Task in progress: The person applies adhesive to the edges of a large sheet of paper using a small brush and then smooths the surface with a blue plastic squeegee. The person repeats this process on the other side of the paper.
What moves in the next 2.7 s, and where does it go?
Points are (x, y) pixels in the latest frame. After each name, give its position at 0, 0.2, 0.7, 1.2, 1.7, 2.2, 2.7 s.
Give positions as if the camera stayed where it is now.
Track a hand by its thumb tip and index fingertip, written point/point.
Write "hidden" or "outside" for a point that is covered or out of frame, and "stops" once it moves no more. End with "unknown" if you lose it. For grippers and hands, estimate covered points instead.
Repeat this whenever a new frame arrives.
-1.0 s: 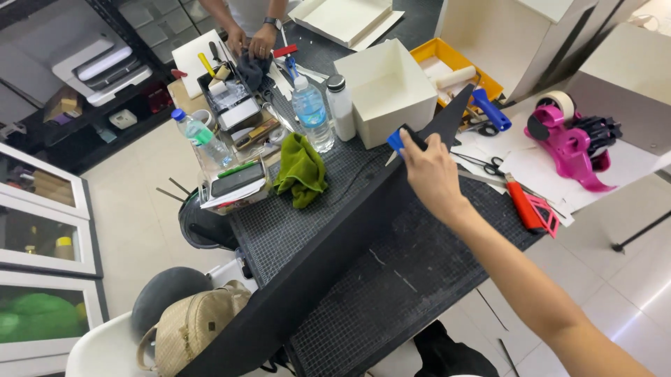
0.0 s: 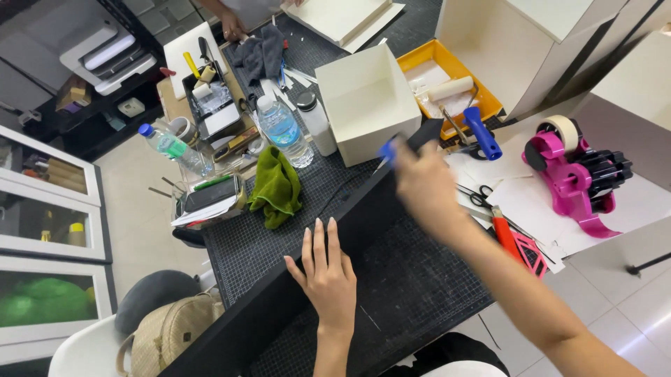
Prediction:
long black paper-covered sheet: (306, 264) (307, 265) (314, 269) (311, 270) (302, 267) (300, 276) (288, 286)
blue and black plastic squeegee: (391, 150) (472, 95) (468, 221) stops
left hand: (334, 249)/(331, 222) (337, 250)/(334, 225) (356, 243)/(340, 227) (414, 156)/(419, 145) (408, 137)/(411, 142) (410, 141)/(411, 142) (335, 206)/(342, 200)
right hand: (398, 164)/(395, 140) (469, 112)/(474, 89) (443, 152)/(434, 144) (432, 130)/(422, 137) (426, 123)/(417, 130) (428, 120)/(422, 124) (422, 126)/(418, 126)

